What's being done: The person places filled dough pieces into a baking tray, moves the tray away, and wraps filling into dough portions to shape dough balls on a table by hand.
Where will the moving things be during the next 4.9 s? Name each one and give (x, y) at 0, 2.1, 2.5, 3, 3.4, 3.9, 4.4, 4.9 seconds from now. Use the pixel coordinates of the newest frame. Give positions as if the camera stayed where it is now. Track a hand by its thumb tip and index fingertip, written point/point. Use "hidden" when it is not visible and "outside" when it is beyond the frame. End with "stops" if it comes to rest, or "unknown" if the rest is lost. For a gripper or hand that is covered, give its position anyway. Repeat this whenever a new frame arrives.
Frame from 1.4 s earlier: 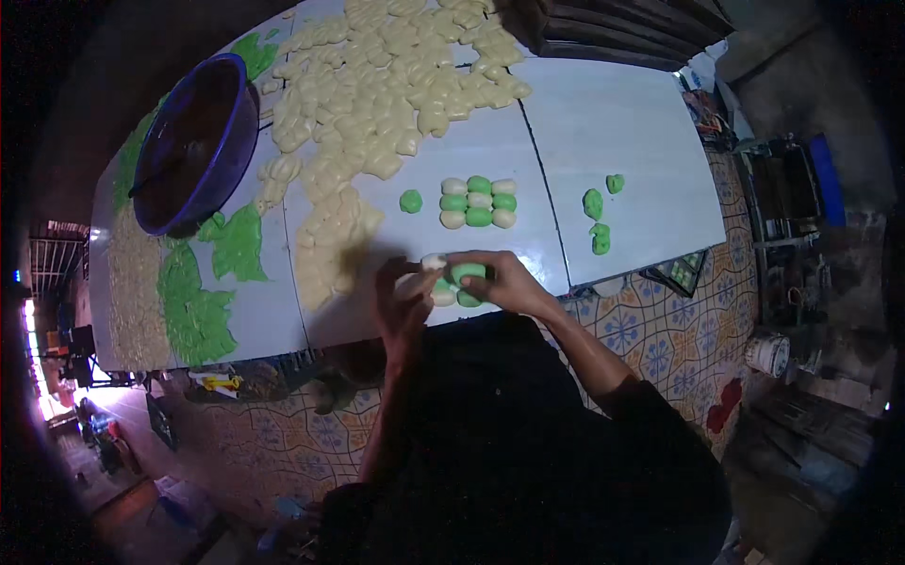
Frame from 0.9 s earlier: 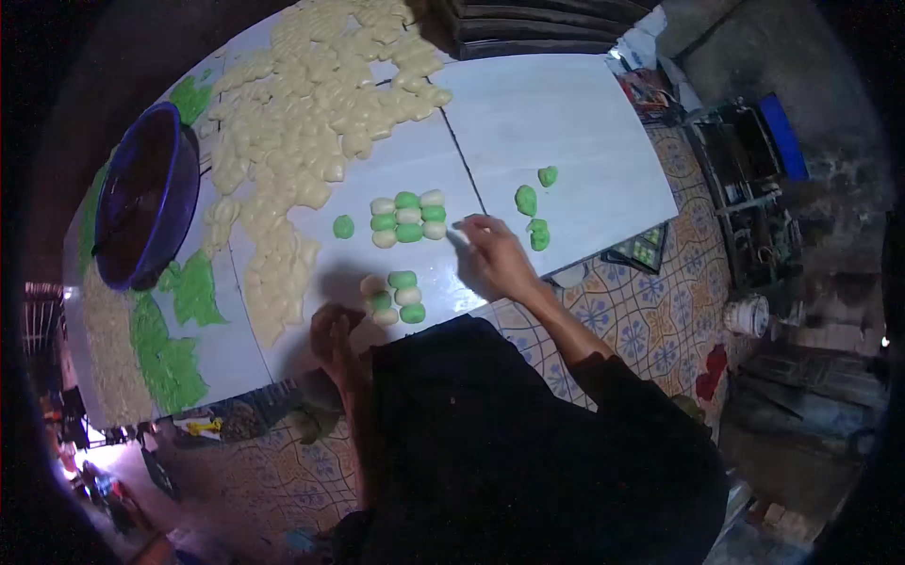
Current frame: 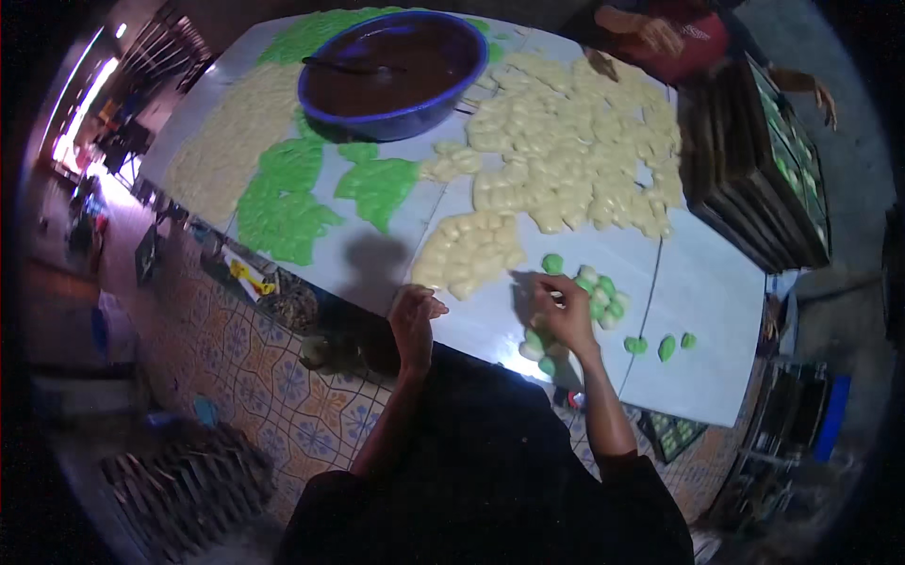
cream dough portion: hidden (444, 242) (450, 243) (445, 243) (457, 117) (441, 127) (500, 250) (536, 375)
left hand: (429, 294)/(433, 291) (398, 248)/(411, 233) (433, 231)/(451, 222) (434, 226)/(441, 224) (399, 78)/(454, 95) (435, 81)/(450, 106) (494, 241)/(499, 235) (552, 359)/(562, 330)
right hand: (547, 286)/(542, 273) (431, 240)/(434, 230) (463, 276)/(470, 248) (444, 214)/(449, 189) (473, 196)/(496, 156) (488, 179)/(493, 166) (511, 247)/(517, 229) (552, 366)/(560, 337)

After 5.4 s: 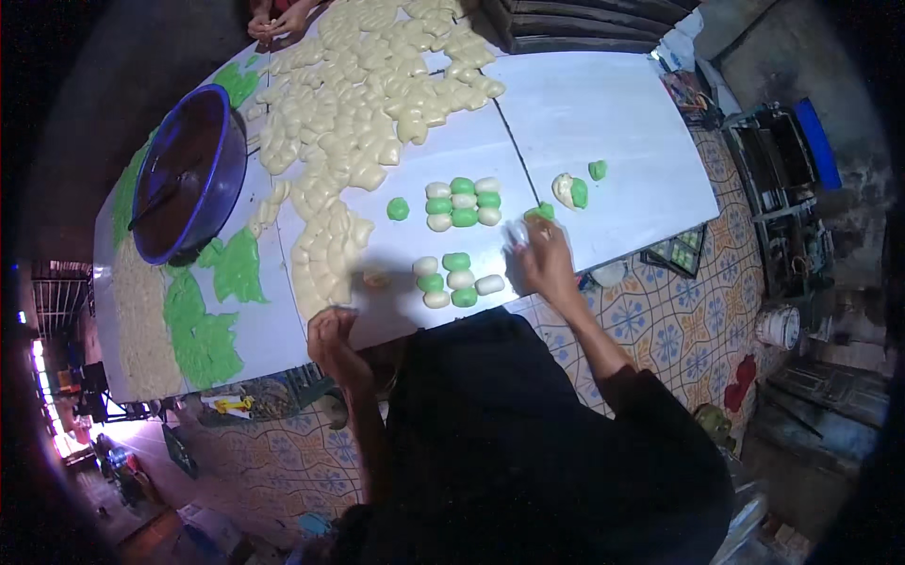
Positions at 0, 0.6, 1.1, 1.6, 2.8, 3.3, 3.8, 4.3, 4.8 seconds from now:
green dough portion: (540, 213) (421, 266) (223, 164) (220, 187) (488, 266) stops
cream dough portion: hidden hidden hidden hidden hidden (374, 273) (332, 277) (223, 154) (237, 182)
left hand: (336, 312)/(339, 304) (408, 269)/(408, 262) (196, 162)/(222, 155) (190, 181)/(237, 183) (412, 289)/(399, 263) (335, 324)/(342, 316) (335, 283)/(330, 272) (190, 160)/(215, 148) (178, 179)/(239, 168)
right hand: (524, 243)/(525, 212) (410, 246)/(399, 233) (316, 228)/(315, 188) (306, 215)/(313, 188) (484, 270)/(474, 253) (392, 277)/(376, 265) (327, 256)/(317, 251) (288, 209)/(296, 180) (295, 198)/(301, 181)

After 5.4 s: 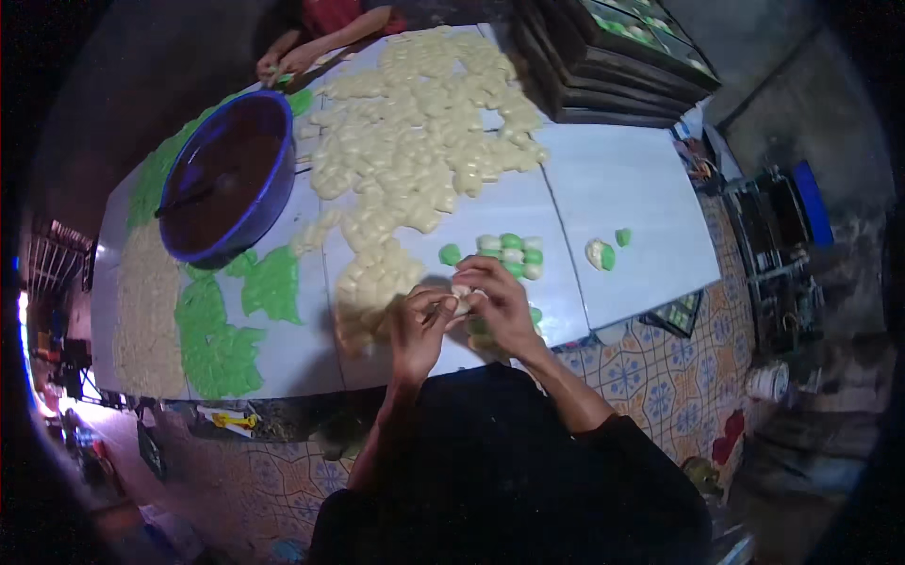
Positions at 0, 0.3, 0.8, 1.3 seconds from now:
cream dough portion: (460, 298) (520, 328) (519, 298) (521, 310)
left hand: (453, 295)/(452, 295) (514, 336)/(509, 323) (470, 307)/(466, 286) (492, 351)/(484, 306)
right hand: (459, 297)/(454, 279) (519, 323)/(516, 299) (529, 299)/(515, 287) (522, 355)/(515, 315)

